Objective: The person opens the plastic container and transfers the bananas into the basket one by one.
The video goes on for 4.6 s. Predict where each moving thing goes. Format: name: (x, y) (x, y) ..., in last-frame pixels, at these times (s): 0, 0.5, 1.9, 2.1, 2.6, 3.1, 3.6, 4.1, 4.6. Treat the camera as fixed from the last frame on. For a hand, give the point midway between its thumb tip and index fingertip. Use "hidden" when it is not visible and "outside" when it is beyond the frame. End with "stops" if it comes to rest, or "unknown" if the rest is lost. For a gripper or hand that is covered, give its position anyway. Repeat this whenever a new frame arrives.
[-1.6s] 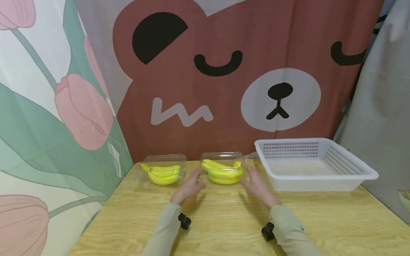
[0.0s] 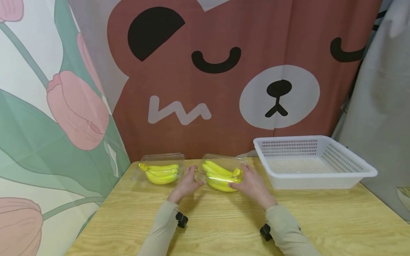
clear plastic clamshell container: (222, 173) (222, 174) (219, 165) stops
yellow banana bunch: (222, 184) (223, 186) (223, 187) (223, 187) (221, 187) (220, 184) (220, 183) (220, 178) (222, 173)
right hand: (238, 174) (238, 177) (237, 156) (230, 163) (222, 184) (223, 184) (221, 182) (220, 177) (222, 173)

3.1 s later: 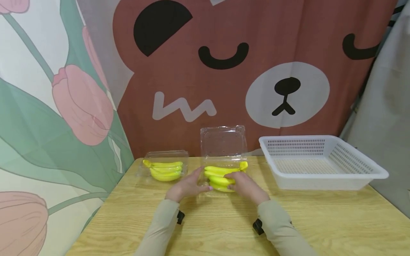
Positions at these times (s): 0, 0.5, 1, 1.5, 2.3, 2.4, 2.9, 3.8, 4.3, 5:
yellow banana bunch: (225, 183) (225, 181) (225, 177) (227, 172) (242, 158) (246, 156) (262, 152) (289, 154) (303, 158) (288, 166)
right hand: (228, 183) (226, 181) (225, 175) (227, 172) (243, 158) (247, 156) (263, 152) (290, 153) (303, 156) (301, 154)

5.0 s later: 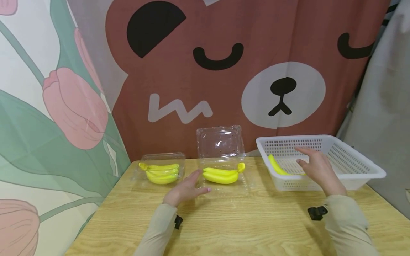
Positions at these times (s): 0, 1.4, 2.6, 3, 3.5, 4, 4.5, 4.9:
yellow banana bunch: (222, 176) (222, 176) (221, 174) (222, 175) (222, 174) (223, 168) (230, 157) (243, 152)
right hand: (298, 154) (236, 160) (218, 178) (219, 177) (218, 175) (218, 168) (225, 156) (238, 150)

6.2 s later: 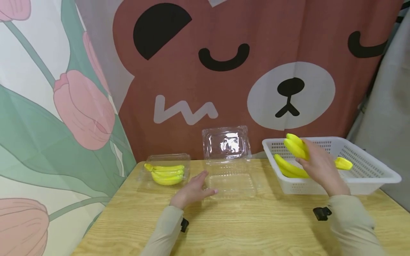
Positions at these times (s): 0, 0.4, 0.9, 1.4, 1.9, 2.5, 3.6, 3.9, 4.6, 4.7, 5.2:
yellow banana bunch: (309, 153) (316, 155) (313, 155) (309, 157) (311, 164) (348, 176) stops
right hand: (301, 150) (307, 152) (304, 153) (301, 154) (301, 154) (299, 155) (294, 156) (292, 155) (272, 157) (268, 158) (247, 161)

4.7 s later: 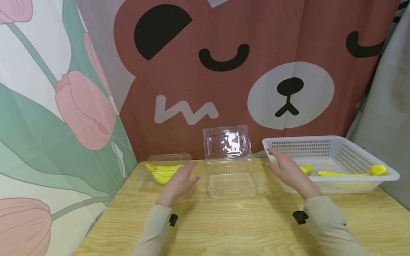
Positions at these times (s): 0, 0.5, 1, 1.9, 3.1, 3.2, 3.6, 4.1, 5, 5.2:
clear plastic clamshell container: (167, 171) (167, 171) (167, 171) (167, 171) (168, 173) (169, 173) (170, 175) (172, 175) stops
left hand: (201, 169) (181, 164) (159, 165) (147, 171) (146, 174) (145, 175) (147, 176) (151, 172) (154, 174) (158, 175)
right hand: (269, 157) (248, 160) (222, 165) (186, 167) (180, 176) (180, 176) (180, 180) stops

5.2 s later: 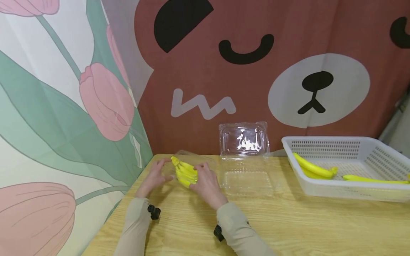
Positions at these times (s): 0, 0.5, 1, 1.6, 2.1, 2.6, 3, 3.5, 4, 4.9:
clear plastic clamshell container: (190, 170) (192, 171) (192, 171) (191, 172) (193, 171) (191, 166) (193, 159) stops
left hand: (173, 169) (177, 170) (174, 170) (170, 169) (168, 171) (172, 176) (175, 173) (181, 173) stops
right hand: (193, 178) (197, 175) (198, 175) (197, 170) (202, 162) (212, 147) (212, 145) (211, 146) (202, 155) (191, 180)

